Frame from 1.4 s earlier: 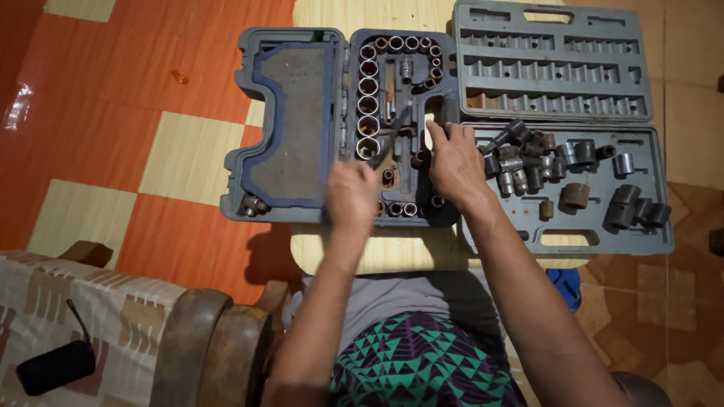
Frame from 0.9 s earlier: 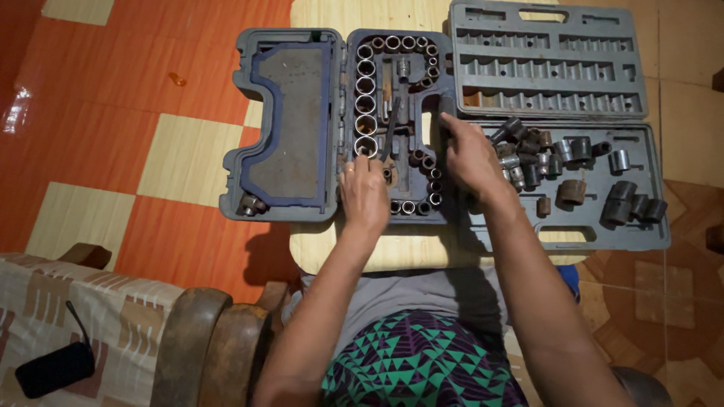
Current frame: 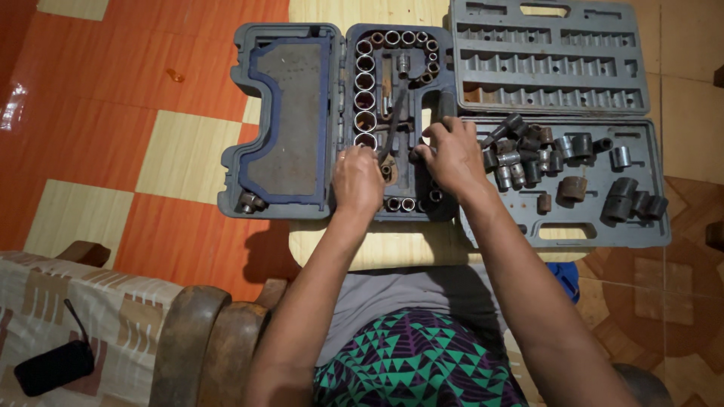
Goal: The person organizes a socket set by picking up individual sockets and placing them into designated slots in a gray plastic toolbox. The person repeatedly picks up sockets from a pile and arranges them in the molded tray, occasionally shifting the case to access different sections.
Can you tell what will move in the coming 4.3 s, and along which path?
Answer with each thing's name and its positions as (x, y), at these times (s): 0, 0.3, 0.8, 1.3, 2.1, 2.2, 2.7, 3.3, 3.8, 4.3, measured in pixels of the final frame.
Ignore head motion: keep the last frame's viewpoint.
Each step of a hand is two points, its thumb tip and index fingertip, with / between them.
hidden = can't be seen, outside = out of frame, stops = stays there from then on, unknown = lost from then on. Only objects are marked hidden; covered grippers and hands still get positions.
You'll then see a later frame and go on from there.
dark metal wrench handle: (391, 129) (403, 145) (402, 146) (402, 147) (379, 143) stops
left hand: (370, 162)/(374, 160) (391, 165)/(393, 164) (395, 177)/(388, 156) (397, 181)/(397, 158) (323, 207)/(296, 193) (307, 209)/(263, 200) (333, 206)/(312, 186) (272, 206)/(252, 207) (273, 206)/(248, 209) (262, 201)/(241, 199)
right hand: (419, 150)/(427, 135) (425, 146)/(430, 130) (430, 155)/(409, 127) (431, 148)/(409, 125) (448, 184)/(451, 162) (438, 181)/(443, 152) (356, 200)/(341, 176) (348, 199)/(344, 183) (356, 197)/(350, 181) (444, 168)/(445, 141)

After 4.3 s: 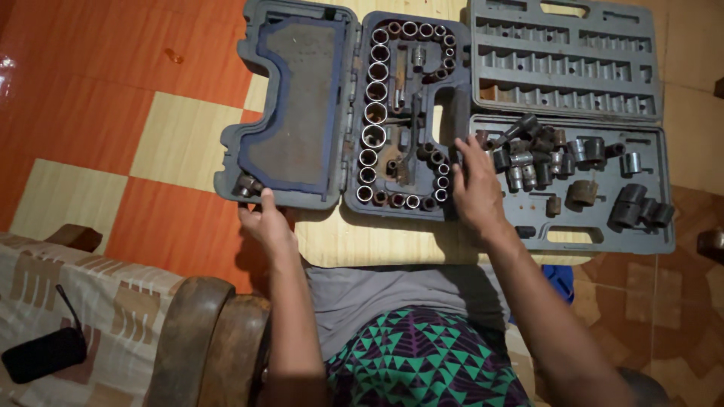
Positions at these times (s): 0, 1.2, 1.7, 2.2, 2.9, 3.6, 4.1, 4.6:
blue-gray socket set case: (350, 113) (345, 111) (338, 113) (331, 103) (329, 92) stops
left hand: (266, 191)/(244, 187) (244, 187)/(243, 182) (239, 185)/(247, 180) (236, 185)/(253, 182) (246, 158)/(251, 163) (244, 155)/(240, 154) (237, 147)/(215, 152) (248, 138)/(212, 143)
right hand: (457, 168)/(460, 141) (461, 160)/(455, 123) (448, 163)/(455, 137) (444, 157)/(450, 130) (443, 140)/(447, 114) (443, 135)/(444, 113) stops

